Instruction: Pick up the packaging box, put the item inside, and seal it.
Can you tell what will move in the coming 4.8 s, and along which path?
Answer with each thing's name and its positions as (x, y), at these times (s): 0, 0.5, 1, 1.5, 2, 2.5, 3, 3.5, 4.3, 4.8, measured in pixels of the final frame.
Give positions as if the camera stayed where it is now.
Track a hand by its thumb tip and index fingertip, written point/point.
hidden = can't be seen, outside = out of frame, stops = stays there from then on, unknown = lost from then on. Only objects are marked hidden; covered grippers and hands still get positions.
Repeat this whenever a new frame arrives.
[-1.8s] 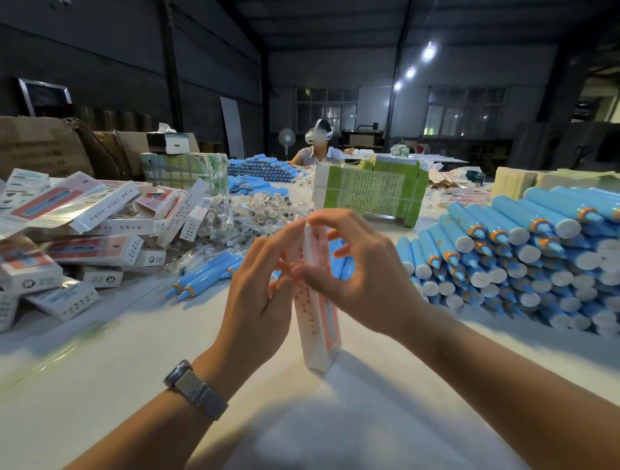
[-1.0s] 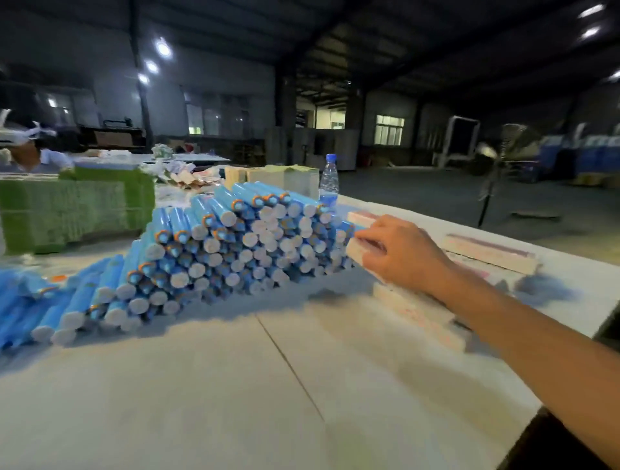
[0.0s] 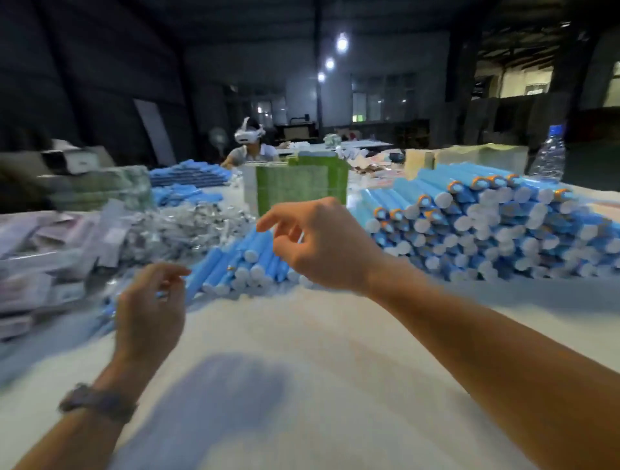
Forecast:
pink and white toothbrush box: (44, 264) (44, 264) outside (213, 223) (184, 258) (177, 283) (181, 282) (165, 283) (179, 268) (183, 268)
blue electric toothbrush handle: hidden hidden hidden hidden hidden hidden (267, 257) (227, 232) (205, 170) (207, 179)

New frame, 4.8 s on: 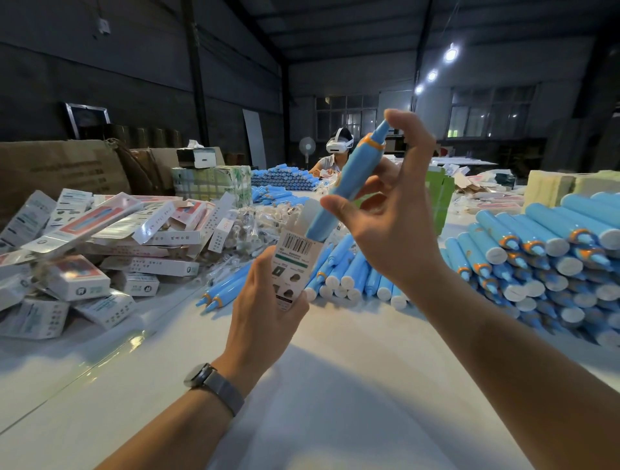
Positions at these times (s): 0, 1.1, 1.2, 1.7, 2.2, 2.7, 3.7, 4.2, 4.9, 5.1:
pink and white toothbrush box: (294, 266) (206, 248) (207, 251) (215, 250) (236, 256) (261, 266) (280, 271) (286, 278) (305, 293) (306, 296)
brush head in clear wrapper: hidden hidden hidden hidden (303, 185) (294, 224) hidden hidden hidden hidden
left hand: (302, 294)/(281, 251) (232, 260)/(185, 239) (231, 262)/(187, 245) (240, 263)/(201, 242) (247, 277)/(219, 243) (266, 286)/(252, 247) (289, 285)/(274, 250) (282, 266)/(282, 245) (310, 282)/(287, 228) (309, 282)/(296, 232)
right hand: (322, 199)/(381, 126) (291, 242)/(285, 232) (279, 245)/(268, 233) (265, 234)/(257, 230) (333, 173)/(332, 158) (328, 212)/(328, 202) (300, 233)/(285, 225) (297, 236)/(303, 206) (315, 250)/(317, 222) (315, 253)/(313, 231)

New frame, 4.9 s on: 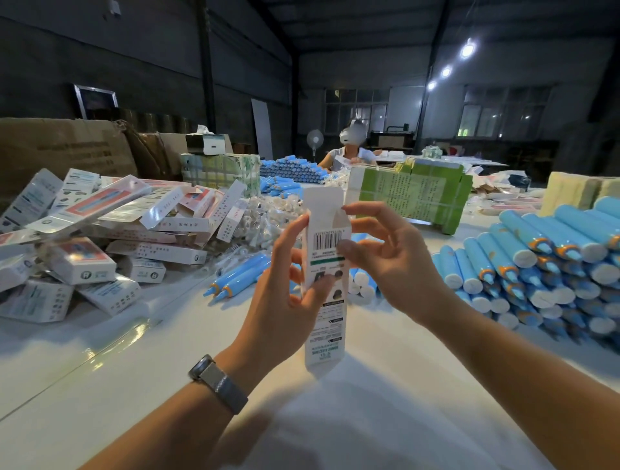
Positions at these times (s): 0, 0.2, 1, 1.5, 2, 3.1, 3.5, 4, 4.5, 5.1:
pink and white toothbrush box: (325, 289) (326, 292) (329, 296) (329, 299) (329, 301) (334, 305) (336, 305) (339, 305) (341, 304) (344, 307)
left hand: (329, 277)/(310, 218) (328, 277)/(320, 223) (316, 260)/(323, 235) (319, 263)/(326, 234) (319, 259)/(309, 215) (325, 262)/(326, 233) (326, 264)/(330, 235) (333, 270)/(336, 235) (337, 273)/(331, 223) (342, 279)/(338, 224)
right hand: (336, 244)/(340, 213) (336, 246)/(336, 223) (345, 247)/(348, 231) (348, 245)/(349, 237) (344, 242)/(344, 214) (342, 247)/(335, 226) (335, 252)/(339, 235) (338, 250)/(339, 239) (347, 242)/(345, 236) (353, 240)/(360, 243)

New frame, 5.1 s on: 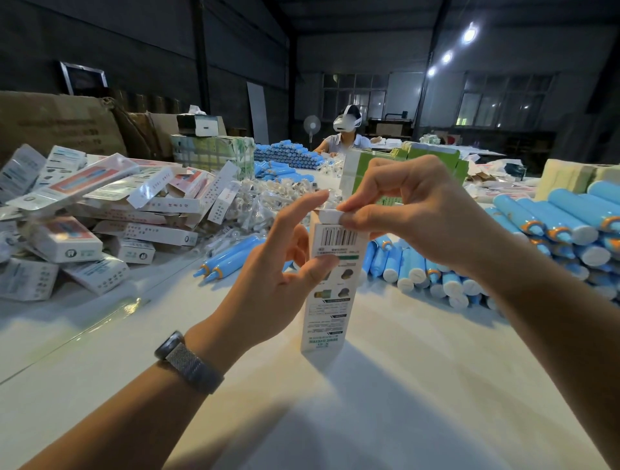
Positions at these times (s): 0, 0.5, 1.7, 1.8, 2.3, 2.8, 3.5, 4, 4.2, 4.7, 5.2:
pink and white toothbrush box: (332, 283) (329, 282) (322, 282) (322, 281) (350, 270) hidden hidden hidden hidden hidden hidden
pink and white toothbrush box: (65, 239) (65, 239) (65, 239) (65, 239) (65, 239) (65, 239) (65, 239) (65, 239) (65, 239) (54, 231) (112, 178)
left hand: (332, 256)/(328, 199) (323, 248)/(324, 211) (323, 246)/(314, 214) (316, 247)/(319, 209) (324, 276)/(329, 222) unknown
right hand: (343, 216)/(350, 218) (344, 233)/(346, 213) (335, 222)/(328, 190) (337, 221)/(330, 195) (338, 239)/(348, 182) unknown

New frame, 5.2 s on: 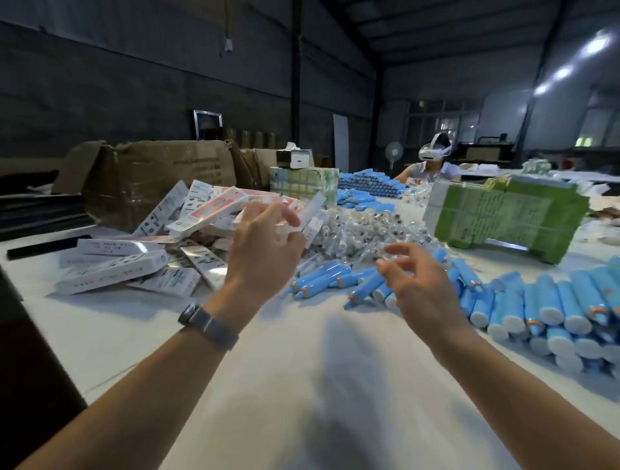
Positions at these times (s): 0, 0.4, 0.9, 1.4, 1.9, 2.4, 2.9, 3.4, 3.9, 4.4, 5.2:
pink and white toothbrush box: (266, 221) (531, 256) (492, 285) (474, 292) (471, 285) (482, 290) (489, 303) (489, 296) (495, 290) (406, 258) (316, 231)
blue electric toothbrush handle: hidden hidden hidden hidden (519, 233) (537, 201) (540, 207) (510, 224) hidden hidden hidden
left hand: (292, 229)/(298, 223) (461, 301)/(446, 263) (437, 312)/(435, 273) (433, 293)/(429, 262) (464, 321)/(411, 281) (455, 322)/(408, 277) (436, 296)/(421, 282) (434, 299)/(419, 280) (434, 299)/(411, 280) (390, 270)/(365, 262) (335, 251)/(311, 248)
right hand: (376, 258)/(378, 247) (476, 241)/(496, 214) (490, 313)/(491, 288) (503, 306)/(505, 294) (515, 259)/(523, 257) (511, 203)/(519, 189) (520, 216)/(619, 133) (518, 211)/(562, 168) (476, 249)/(475, 246) (446, 253)/(438, 238) (356, 248)/(354, 250)

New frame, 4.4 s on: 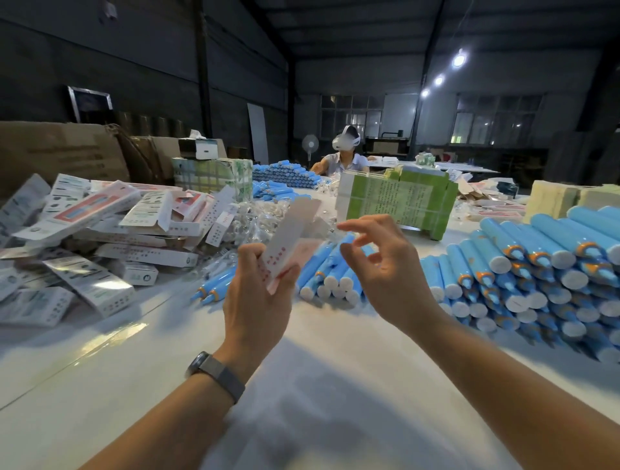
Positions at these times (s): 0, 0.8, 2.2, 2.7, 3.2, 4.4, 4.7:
pink and white toothbrush box: (285, 254) (225, 240) (340, 278) (333, 285) (340, 300) (343, 309) (344, 310)
left hand: (295, 262)/(268, 258) (238, 248)/(210, 247) (355, 295)/(329, 283) (331, 273)/(328, 265) (327, 269)/(323, 224) (332, 274)/(334, 239) (332, 273)/(336, 245)
right hand: (342, 241)/(335, 227) (269, 242)/(267, 244) (360, 235)/(365, 229) (347, 254)/(350, 225) (343, 255)/(362, 224) (348, 257)/(361, 237) (349, 260)/(362, 243)

